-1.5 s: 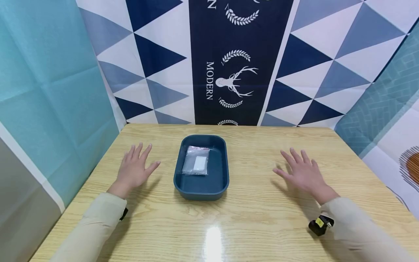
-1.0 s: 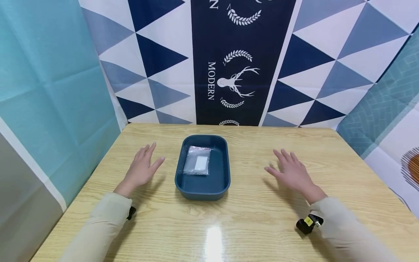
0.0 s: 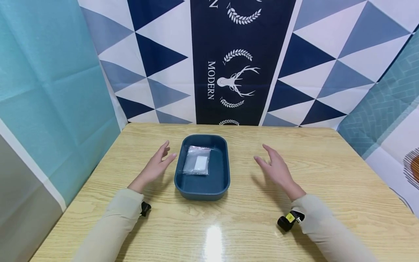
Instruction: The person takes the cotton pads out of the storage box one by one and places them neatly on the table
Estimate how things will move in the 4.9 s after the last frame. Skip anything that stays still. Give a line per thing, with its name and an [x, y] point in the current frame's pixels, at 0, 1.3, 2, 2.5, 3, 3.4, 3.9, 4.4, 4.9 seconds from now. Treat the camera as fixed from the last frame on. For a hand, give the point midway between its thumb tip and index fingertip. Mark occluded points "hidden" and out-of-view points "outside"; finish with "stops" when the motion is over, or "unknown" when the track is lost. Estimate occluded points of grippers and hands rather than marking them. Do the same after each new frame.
left hand: [178, 146] [188, 157] [188, 157] unknown
right hand: [267, 150] [244, 141] [232, 133] [222, 132] [216, 131] [210, 136] [204, 138] [202, 153] [203, 161]

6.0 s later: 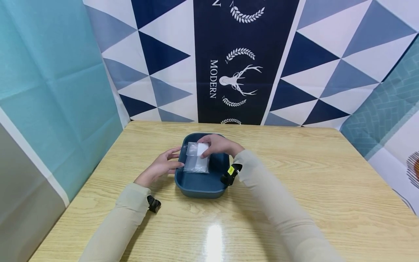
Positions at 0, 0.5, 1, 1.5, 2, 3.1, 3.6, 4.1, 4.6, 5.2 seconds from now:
cotton pad in clear zip bag: [198, 150] [203, 146] [214, 144] [226, 146] [237, 149] [243, 162] [243, 164] stops
right hand: [206, 151] [209, 146] [220, 144] [234, 146] [244, 150] [250, 165] [249, 167] [251, 158] [248, 150] [240, 146]

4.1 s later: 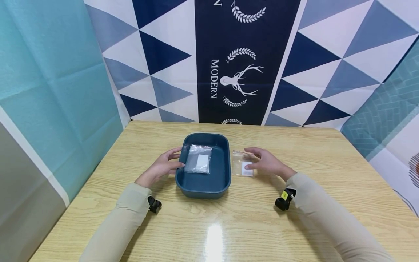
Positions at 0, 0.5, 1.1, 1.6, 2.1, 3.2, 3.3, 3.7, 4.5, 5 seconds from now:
right hand: [251, 158] [249, 151] [241, 146] [231, 142] [218, 139] [203, 131] [203, 133] [201, 142] [204, 160] [205, 162]

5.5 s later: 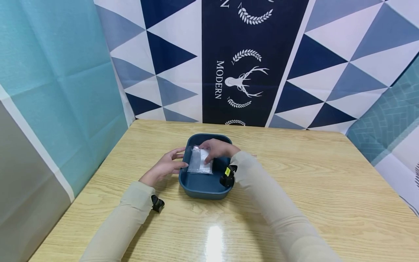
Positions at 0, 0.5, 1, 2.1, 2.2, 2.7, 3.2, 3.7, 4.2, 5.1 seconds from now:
cotton pad in clear zip bag: [201, 156] [202, 152] [208, 152] [246, 158] [250, 160] [266, 162] [275, 165] [273, 167] [272, 168] [273, 171]
right hand: [208, 156] [208, 151] [214, 153] [252, 160] [255, 161] [271, 164] [280, 166] [279, 169] [279, 171] [274, 161]

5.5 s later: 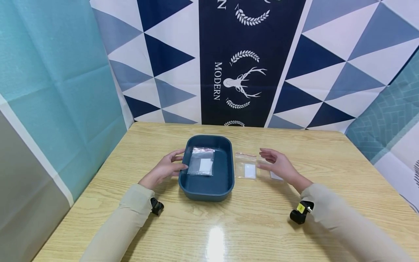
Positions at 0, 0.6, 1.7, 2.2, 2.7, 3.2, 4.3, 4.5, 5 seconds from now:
right hand: [266, 157] [254, 150] [225, 136] [214, 131] [210, 130] [205, 141] [206, 164] [207, 164] [209, 159]

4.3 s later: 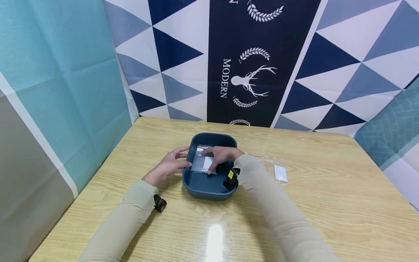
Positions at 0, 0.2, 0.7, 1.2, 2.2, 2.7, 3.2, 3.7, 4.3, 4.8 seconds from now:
cotton pad in clear zip bag: [204, 162] [204, 161] [205, 156] [209, 150] [236, 149] [256, 156] [280, 164] [301, 170] [311, 173] [306, 178]
right hand: [211, 162] [211, 163] [214, 157] [215, 152] [242, 149] [262, 157] [285, 165] [305, 172] [317, 174] [313, 181]

